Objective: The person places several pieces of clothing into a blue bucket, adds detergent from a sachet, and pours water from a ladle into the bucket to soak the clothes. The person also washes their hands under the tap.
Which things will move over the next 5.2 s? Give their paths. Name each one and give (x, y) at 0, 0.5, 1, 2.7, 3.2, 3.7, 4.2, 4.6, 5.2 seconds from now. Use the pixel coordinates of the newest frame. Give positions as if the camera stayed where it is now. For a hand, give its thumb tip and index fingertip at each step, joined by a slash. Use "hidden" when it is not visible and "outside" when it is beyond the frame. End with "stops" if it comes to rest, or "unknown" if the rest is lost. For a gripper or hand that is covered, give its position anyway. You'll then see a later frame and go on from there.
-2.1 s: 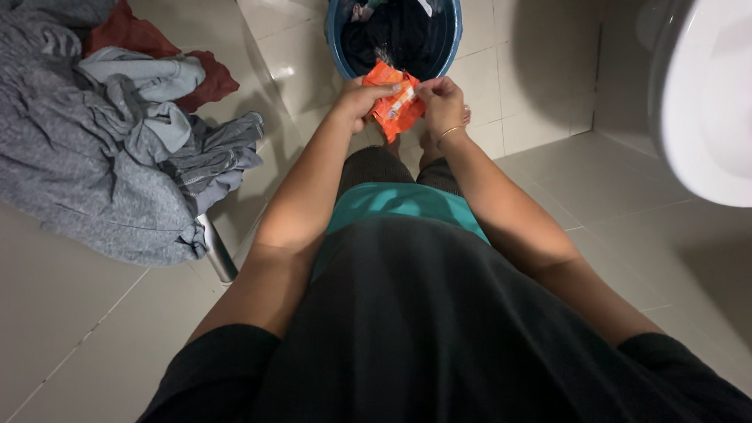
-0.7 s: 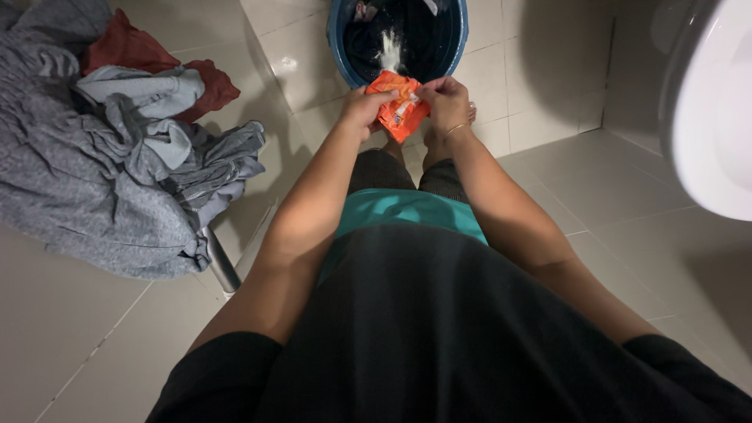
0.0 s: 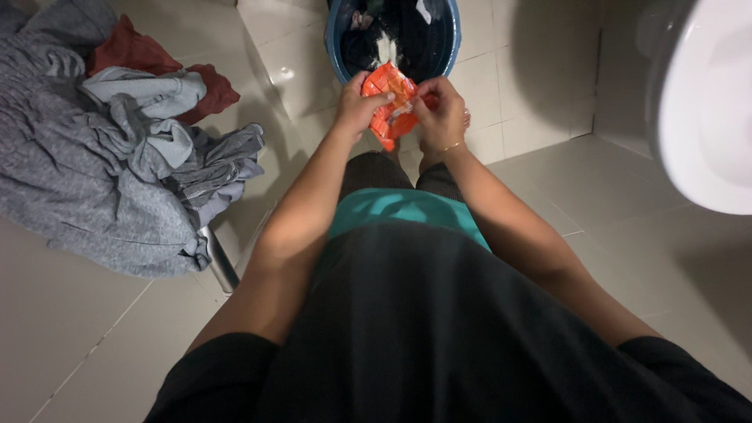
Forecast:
orange detergent sachet: (391, 103) (426, 78) (530, 84) hidden hidden outside hidden hidden hidden
left hand: (392, 94)/(386, 83) (408, 80)/(403, 69) (508, 80)/(513, 56) unknown
right hand: (417, 98)/(421, 94) (452, 107)/(469, 76) (563, 107)/(572, 92) outside outside outside outside outside outside

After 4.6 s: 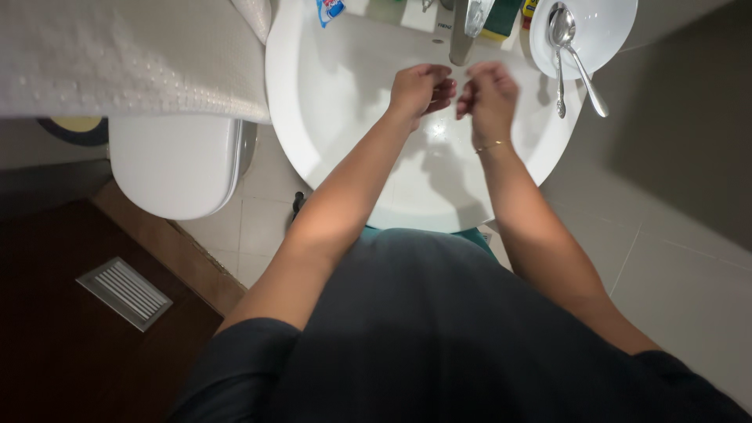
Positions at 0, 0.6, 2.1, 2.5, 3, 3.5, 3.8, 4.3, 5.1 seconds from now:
left hand: (444, 70)/(450, 75) (442, 68)/(456, 70) (434, 71)/(447, 63) (445, 64)/(455, 76) (469, 59)/(471, 67) (458, 58)/(461, 67) (434, 31)/(429, 63) (414, 22)/(417, 47) (438, 51)/(436, 38)
right hand: (470, 66)/(466, 73) (474, 52)/(467, 51) (427, 46)/(423, 58) (461, 63)/(460, 81) (460, 83)/(441, 86) (449, 86)/(436, 93) (441, 66)/(424, 69) (423, 64)/(420, 81) (452, 64)/(435, 70)

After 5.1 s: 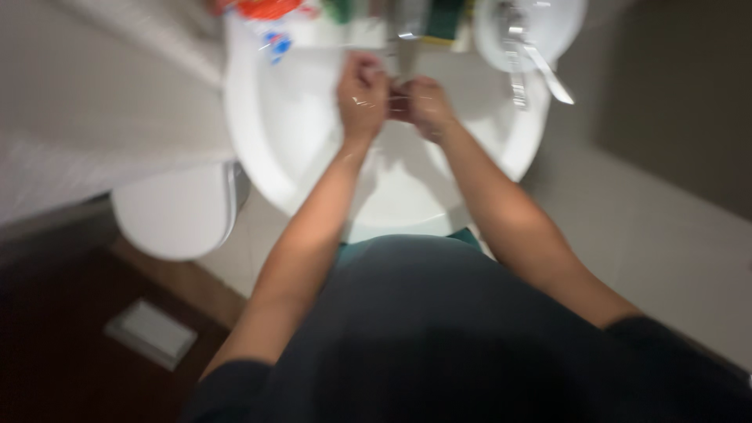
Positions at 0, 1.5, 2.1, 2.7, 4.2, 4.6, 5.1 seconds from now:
black plastic water ladle: hidden hidden hidden hidden outside (702, 411) (679, 397)
left hand: (382, 71)/(378, 58) (376, 129)/(365, 116) (386, 154)/(378, 148) (443, 218)/(443, 150) (553, 374)/(551, 351) (575, 405)/(574, 382) (634, 361)/(638, 363)
right hand: (405, 77)/(391, 84) (424, 118)/(435, 123) (425, 143)/(430, 129) (471, 204)/(485, 187) (618, 380)/(631, 388) (635, 377)/(628, 377) (612, 385)/(613, 379)

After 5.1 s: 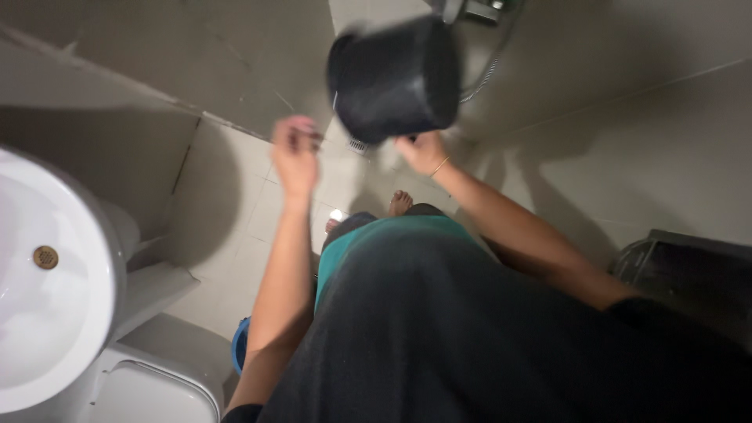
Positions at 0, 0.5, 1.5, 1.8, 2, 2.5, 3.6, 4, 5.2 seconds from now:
black plastic water ladle: (394, 80) (412, 98) (408, 89) (410, 87) (409, 85) (406, 86) (404, 88) stops
chrome shower mixer lever: hidden (449, 6) outside stops
left hand: (307, 130)/(312, 126) (446, 37)/outside (394, 120)/(391, 132) (398, 119)/(400, 128) (395, 116)/(398, 126) (389, 114)/(391, 128) stops
right hand: (400, 136)/(401, 130) (408, 149)/(415, 159) (404, 146)/(412, 157) (413, 144)/(417, 150) (413, 143)/(418, 148) (406, 143)/(414, 151) stops

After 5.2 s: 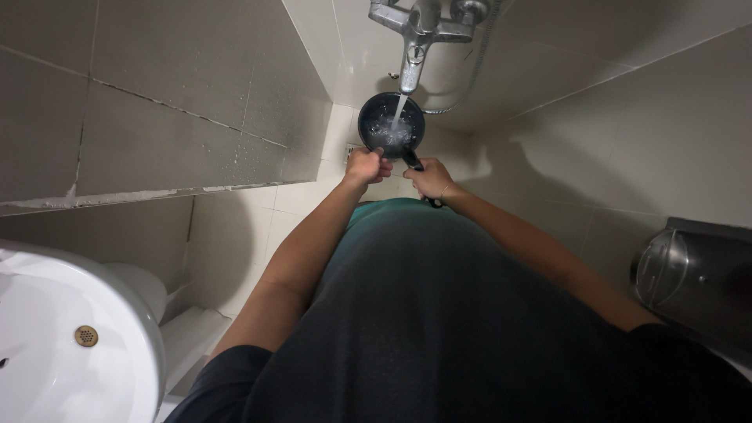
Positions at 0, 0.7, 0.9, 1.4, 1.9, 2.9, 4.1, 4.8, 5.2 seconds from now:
black plastic water ladle: (391, 125) (392, 124) (392, 125) (393, 125) (392, 125) (388, 126) (389, 123) (392, 120) (414, 138)
left hand: (380, 148)/(385, 160) (380, 149)/(385, 161) (381, 149)/(385, 160) (381, 149)/(386, 160) (381, 150)/(385, 158) (375, 152)/(379, 155) (377, 151)/(381, 154) (383, 143)/(354, 126) (418, 80)/(436, 3)
right hand: (405, 174)/(414, 180) (406, 174)/(414, 180) (406, 174)/(414, 180) (407, 174)/(417, 180) (407, 175)/(416, 182) (401, 178)/(410, 186) (402, 174)/(407, 179) (422, 165)/(427, 170) (428, 162)/(435, 166)

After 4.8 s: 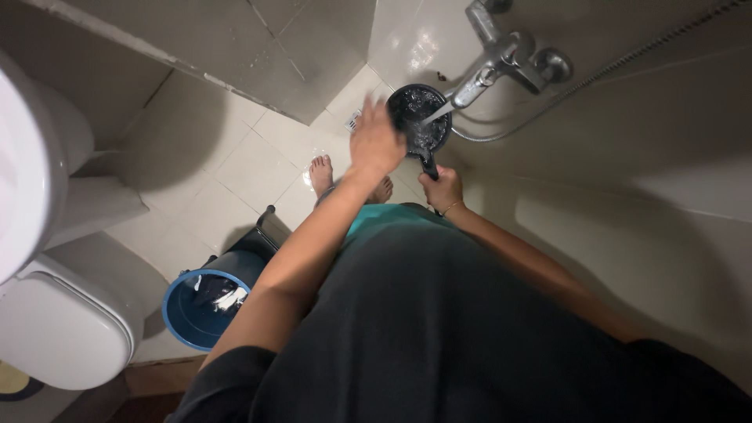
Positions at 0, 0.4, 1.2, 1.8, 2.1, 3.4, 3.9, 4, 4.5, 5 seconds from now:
black plastic water ladle: (419, 119) (429, 147) (408, 127) (273, 193) (195, 274) (157, 323) (170, 333) (178, 335) (164, 355) (114, 367)
left hand: (402, 136)/(385, 104) (479, 103)/(544, 44) (381, 148)/(368, 106) (279, 244)/(278, 237) (237, 292)/(235, 289) (226, 310)/(218, 310) (237, 318)/(230, 320) (240, 321)/(234, 323) (235, 326)/(228, 330) (237, 321)/(231, 323)
right hand: (422, 175)/(423, 182) (428, 176)/(432, 183) (423, 180)/(429, 182) (321, 209)/(333, 212) (243, 268)/(258, 264) (196, 312)/(201, 297) (204, 319)/(205, 306) (209, 322)/(209, 309) (198, 339)/(193, 328) (159, 344)/(151, 340)

